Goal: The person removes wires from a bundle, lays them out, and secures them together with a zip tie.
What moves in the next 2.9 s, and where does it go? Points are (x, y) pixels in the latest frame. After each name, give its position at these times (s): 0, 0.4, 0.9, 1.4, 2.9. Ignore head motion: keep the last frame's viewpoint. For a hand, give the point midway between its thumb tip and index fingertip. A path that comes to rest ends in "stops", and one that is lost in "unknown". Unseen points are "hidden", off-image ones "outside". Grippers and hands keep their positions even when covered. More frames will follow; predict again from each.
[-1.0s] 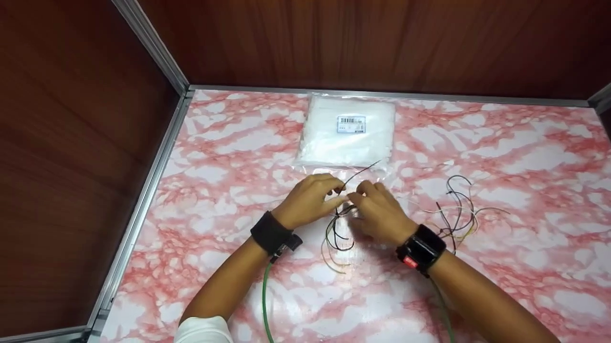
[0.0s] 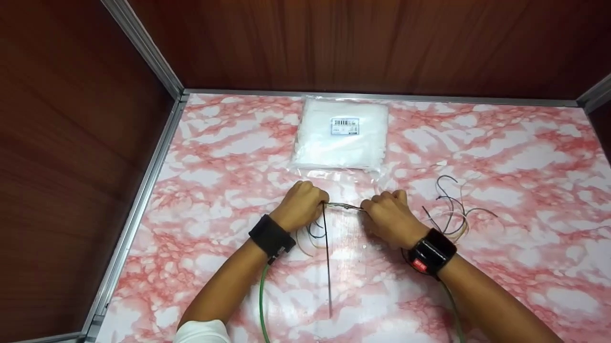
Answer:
bundle of multicolored wires: (351, 207) (351, 200) (357, 194) (362, 191) (372, 186)
left hand: (325, 203) (309, 195) (298, 190) (292, 187) (294, 173)
right hand: (372, 216) (390, 212) (413, 205) (424, 201) (473, 187)

